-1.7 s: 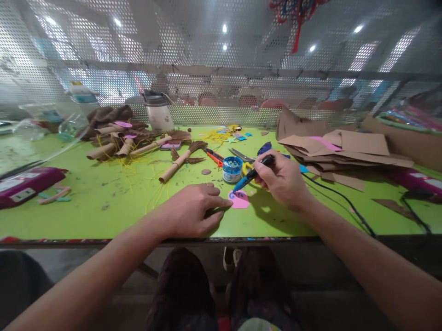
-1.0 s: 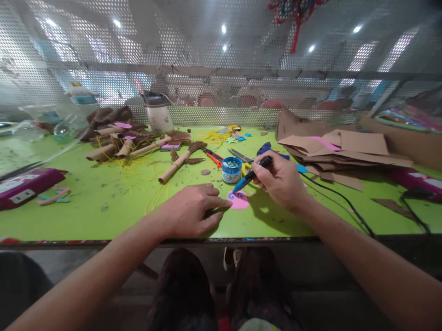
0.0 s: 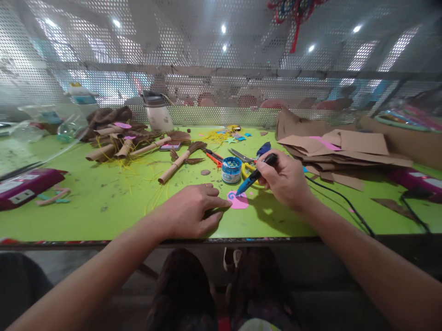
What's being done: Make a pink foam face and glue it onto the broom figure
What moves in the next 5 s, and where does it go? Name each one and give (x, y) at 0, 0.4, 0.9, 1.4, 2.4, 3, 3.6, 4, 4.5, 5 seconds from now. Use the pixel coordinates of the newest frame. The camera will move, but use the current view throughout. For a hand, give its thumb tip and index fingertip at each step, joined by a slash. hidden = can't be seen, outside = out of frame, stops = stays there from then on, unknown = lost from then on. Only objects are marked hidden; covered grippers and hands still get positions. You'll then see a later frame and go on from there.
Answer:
blue and black marker pen: (256, 175) (251, 175) (251, 176) (252, 176) (255, 175) (256, 176) (257, 175) (258, 174) (260, 173) (267, 167)
right hand: (258, 164)/(260, 170) (252, 165)/(255, 171) (253, 167)/(255, 172) (254, 166)/(256, 172) (258, 166)/(261, 171) (257, 167)/(260, 172) (258, 166)/(261, 171) (259, 165)/(262, 170) (261, 162)/(263, 169) (272, 151)/(275, 159)

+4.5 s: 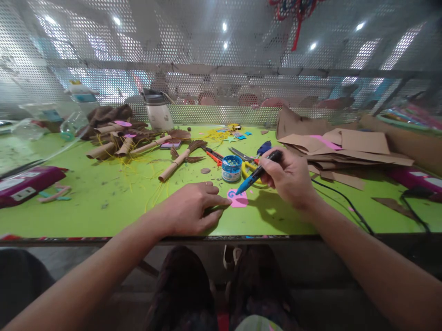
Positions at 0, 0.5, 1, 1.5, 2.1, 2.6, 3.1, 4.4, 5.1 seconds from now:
blue and black marker pen: (259, 172) (266, 165) (266, 171) (273, 172) (269, 173) (268, 174) stops
right hand: (260, 160)/(263, 167) (272, 149)/(274, 158) (274, 157)/(275, 163) (279, 158)/(281, 165) (274, 160)/(273, 167) (273, 163)/(273, 169) (268, 169)/(268, 173) stops

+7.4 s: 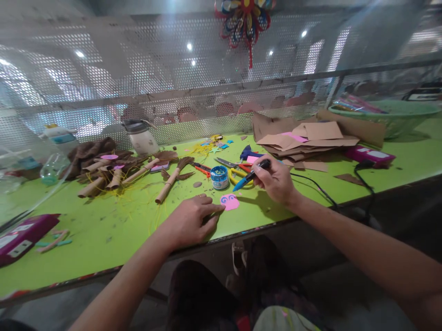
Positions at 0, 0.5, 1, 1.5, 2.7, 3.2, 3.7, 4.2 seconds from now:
blue and black marker pen: (251, 176) (228, 152) (225, 158) (247, 170) (244, 180) stops
right hand: (253, 167)/(254, 171) (228, 139)/(235, 147) (223, 149)/(230, 154) (249, 155)/(254, 162) (245, 173)/(247, 175) stops

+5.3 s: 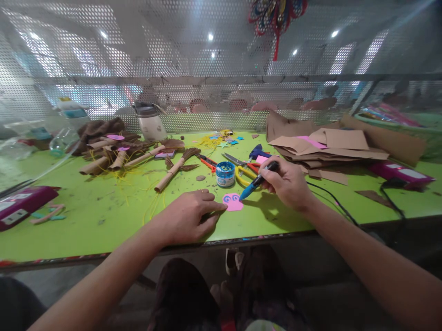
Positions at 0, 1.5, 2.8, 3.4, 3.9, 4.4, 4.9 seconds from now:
blue and black marker pen: (258, 181) (258, 180) (238, 151) (243, 151) (256, 149) (256, 176) (252, 178)
right hand: (262, 170)/(263, 174) (261, 172)/(263, 175) (240, 139)/(243, 144) (246, 140)/(248, 144) (264, 136)/(266, 142) (258, 163)/(261, 170) (254, 168)/(256, 174)

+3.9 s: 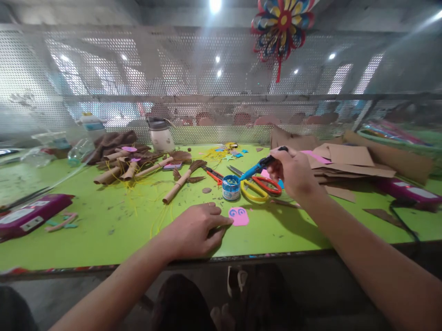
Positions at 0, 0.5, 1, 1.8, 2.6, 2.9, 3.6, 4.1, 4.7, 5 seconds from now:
blue and black marker pen: (262, 165) (263, 190) (259, 193) (260, 192) (266, 191) (261, 192) (266, 192) (264, 195) (263, 196) (266, 193)
right hand: (270, 152)/(273, 158) (265, 178)/(268, 185) (261, 183)/(263, 188) (261, 183)/(264, 188) (267, 180)/(269, 185) (263, 183)/(265, 188) (267, 181)/(269, 186) (266, 184)/(268, 189) (265, 185)/(268, 190) (267, 182)/(269, 187)

